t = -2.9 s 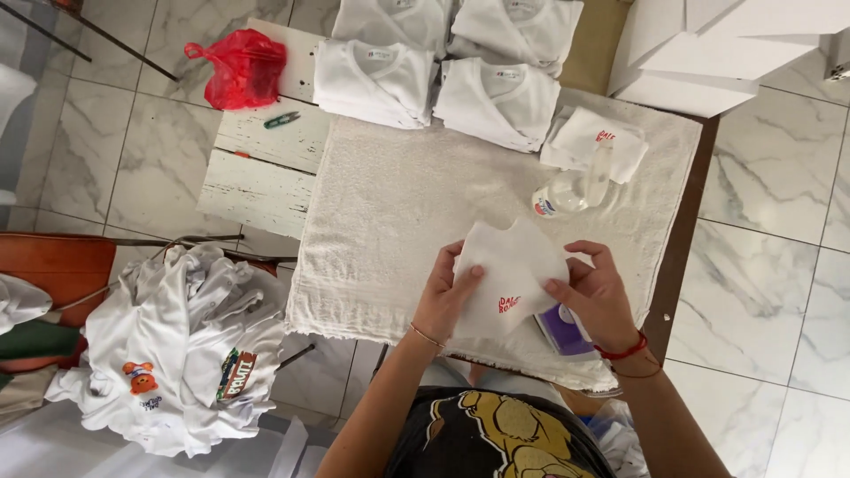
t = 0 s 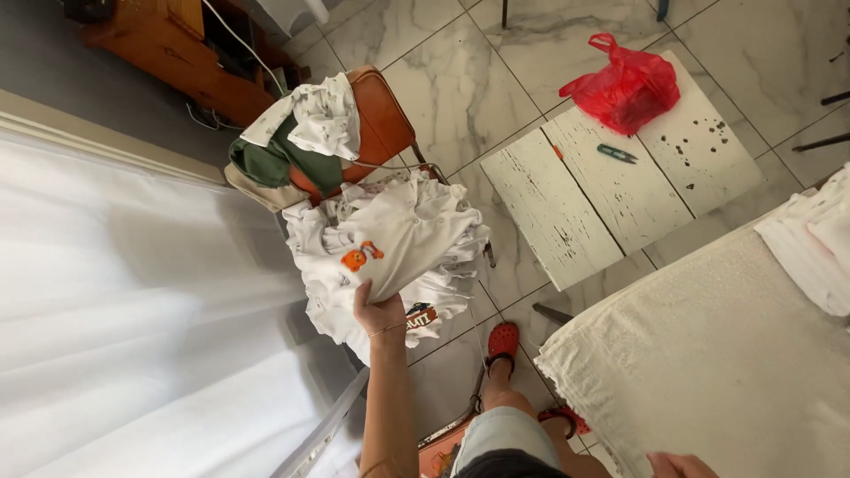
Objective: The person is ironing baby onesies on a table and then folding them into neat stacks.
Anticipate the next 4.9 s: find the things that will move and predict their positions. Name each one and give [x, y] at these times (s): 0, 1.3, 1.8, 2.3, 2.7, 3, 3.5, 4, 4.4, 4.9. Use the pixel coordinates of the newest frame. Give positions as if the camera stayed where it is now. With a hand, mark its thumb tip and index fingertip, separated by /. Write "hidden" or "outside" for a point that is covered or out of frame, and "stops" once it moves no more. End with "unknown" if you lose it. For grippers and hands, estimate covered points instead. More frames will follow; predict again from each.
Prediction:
white baby onesie with orange bear print: [385, 243] outside [772, 443] [696, 408] [682, 392] [692, 387] [680, 386] [691, 393] [683, 390] [681, 390]
left hand: [369, 280]/[365, 266] outside [667, 388]/[660, 378] [602, 324]/[603, 318] [675, 297]/[663, 282] [658, 290]/[660, 270] outside/[672, 472] outside/[712, 471] outside outside
right hand: [651, 456]/[650, 459] outside outside outside outside [793, 476]/[801, 464] outside outside outside outside

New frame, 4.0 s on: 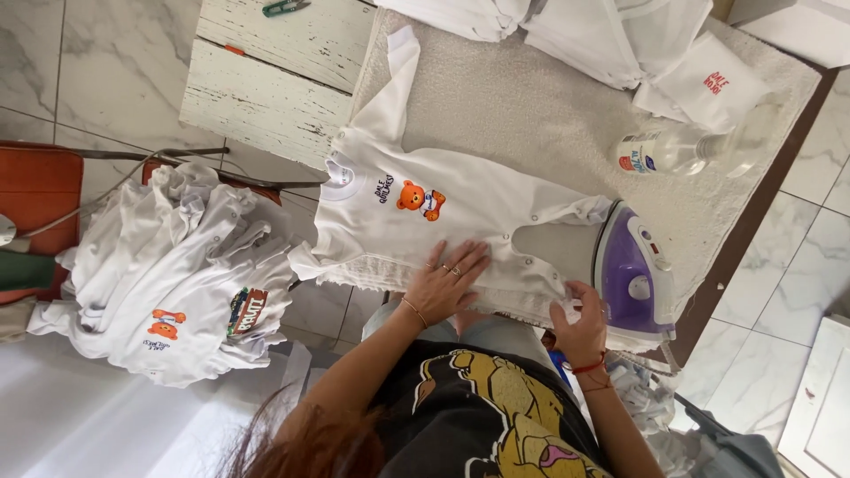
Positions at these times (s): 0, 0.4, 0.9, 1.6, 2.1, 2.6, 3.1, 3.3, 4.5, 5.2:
white baby onesie with orange bear print: [442, 208] [441, 207] [441, 208] [444, 210] [445, 210] [442, 209] [456, 215] [458, 208] [458, 202] [437, 201]
purple and white iron: [635, 274] [635, 274] [635, 274] [635, 274] [635, 274] [643, 279] [474, 278] [493, 278] [390, 205] [388, 232]
left hand: [478, 289]/[491, 258] [505, 274]/[505, 271] [512, 284]/[533, 261] [531, 306]/[554, 278] [534, 322]/[566, 288] [506, 329]/[513, 336] [476, 170]/[472, 144] [492, 169]/[488, 153] [399, 110]/[385, 93] [309, 236]/[304, 241]
right hand: [553, 301]/[568, 284] [571, 290]/[570, 283] [595, 290]/[594, 279] [571, 293]/[612, 271] [597, 293]/[611, 271] [645, 271]/[670, 255] [448, 288]/[453, 253] [473, 283]/[493, 253] [364, 179]/[401, 165] [355, 245]/[347, 208]

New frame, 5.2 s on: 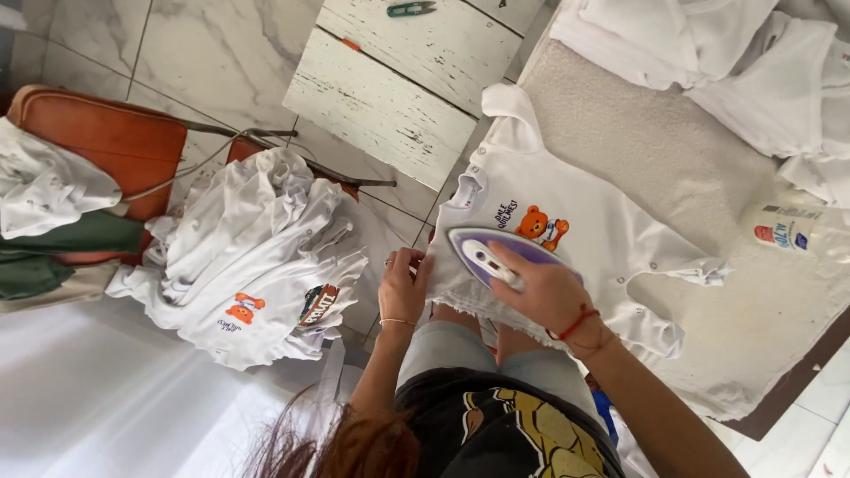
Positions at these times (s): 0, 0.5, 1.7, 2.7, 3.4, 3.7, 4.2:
purple and white iron: [507, 266] [590, 340] [829, 349] [717, 271] [683, 238] [683, 248] [564, 224]
left hand: [432, 258]/[422, 261] [419, 267]/[418, 271] [721, 314]/[748, 305] [555, 214]/[551, 182] [527, 290]/[508, 293] [508, 304]/[504, 314] [506, 303]/[501, 312]
right hand: [493, 280]/[490, 242] [582, 357]/[582, 315] [814, 345]/[838, 316] [707, 288]/[700, 251] [673, 233]/[677, 198] [673, 243]/[677, 206] [544, 219]/[545, 183]

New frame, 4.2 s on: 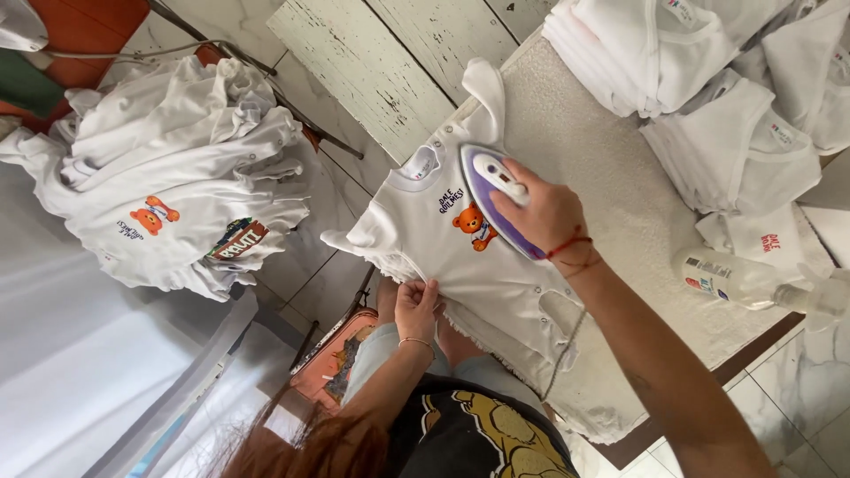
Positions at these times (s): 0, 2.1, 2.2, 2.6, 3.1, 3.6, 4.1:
white baby onesie with orange bear print: [486, 247] [509, 245] [508, 242] [453, 282] [465, 293] [462, 293] [466, 285]
purple and white iron: [505, 198] [731, 393] [731, 393] [731, 393] [731, 393] [702, 374] [576, 320]
right hand: [489, 195]/[499, 163] [574, 316]/[584, 296] [572, 311]/[586, 295] [601, 326]/[613, 320] [603, 336]/[612, 329] [688, 371]/[720, 362] [573, 313]/[598, 292]

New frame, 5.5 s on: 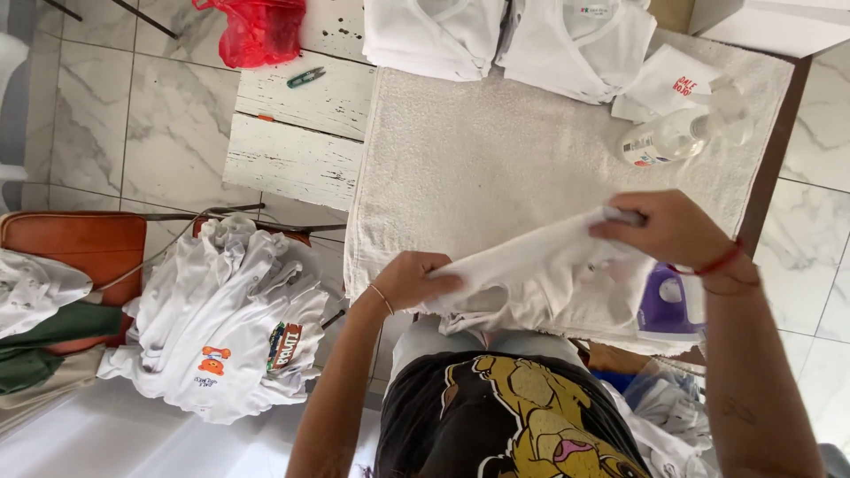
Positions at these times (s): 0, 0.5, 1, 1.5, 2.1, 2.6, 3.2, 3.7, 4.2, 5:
white baby onesie with orange bear print: [545, 276] [535, 258] [534, 257] [531, 258] [529, 263] [533, 263] [535, 263] [521, 261] [517, 261] [528, 256]
purple and white iron: [671, 299] [671, 299] [671, 299] [671, 299] [671, 299] [671, 299] [660, 285] [489, 215] [467, 213] [448, 224]
clear spray bottle: [677, 135] [677, 135] [686, 135] [594, 177] [566, 212] [690, 159] stops
left hand: [456, 279]/[446, 285] [417, 238]/[407, 244] [414, 241]/[407, 251] [408, 239]/[397, 241] [409, 241]/[399, 246] [411, 237]/[406, 243] [410, 234]/[403, 238] [405, 238]/[394, 231] [397, 238]/[391, 235] [392, 240]/[387, 238]
right hand: [590, 234]/[607, 236] [486, 227]/[481, 219] [672, 132]/[702, 117] [582, 185]/[559, 172] [553, 230]/[538, 203] [676, 146]/[721, 117] [639, 280]/[661, 255] [479, 234]/[461, 207] [462, 232]/[442, 207] [447, 209]/[473, 180]

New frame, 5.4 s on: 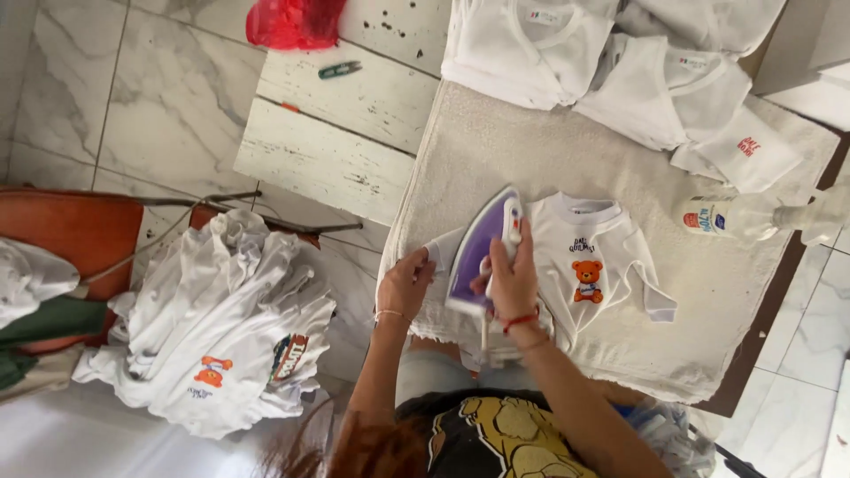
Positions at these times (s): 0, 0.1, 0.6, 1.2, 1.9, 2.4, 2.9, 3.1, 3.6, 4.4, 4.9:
white baby onesie with orange bear print: [584, 299] [585, 308] [586, 302] [578, 300] [640, 400] [581, 264] [558, 260] [554, 256] [553, 263] [563, 259] [565, 254]
purple and white iron: [490, 255] [487, 271] [631, 334] [709, 340] stops
left hand: [435, 269]/[431, 259] [435, 270]/[431, 260] [432, 260]/[426, 254] [491, 253]/[478, 234] outside [665, 442]/[668, 410] [440, 242]/[424, 246] [426, 232]/[411, 240] [418, 236]/[390, 234] [568, 297]/[545, 291] [571, 315]/[548, 307]
right hand: [495, 244]/[523, 224] [497, 248]/[522, 229] [660, 343]/[674, 309] [708, 274]/[708, 271] [760, 229]/[780, 198] [702, 252]/[680, 251] [607, 363]/[613, 368] [607, 371]/[606, 374] [644, 345]/[645, 341] [607, 328]/[599, 318] [615, 330]/[627, 315]

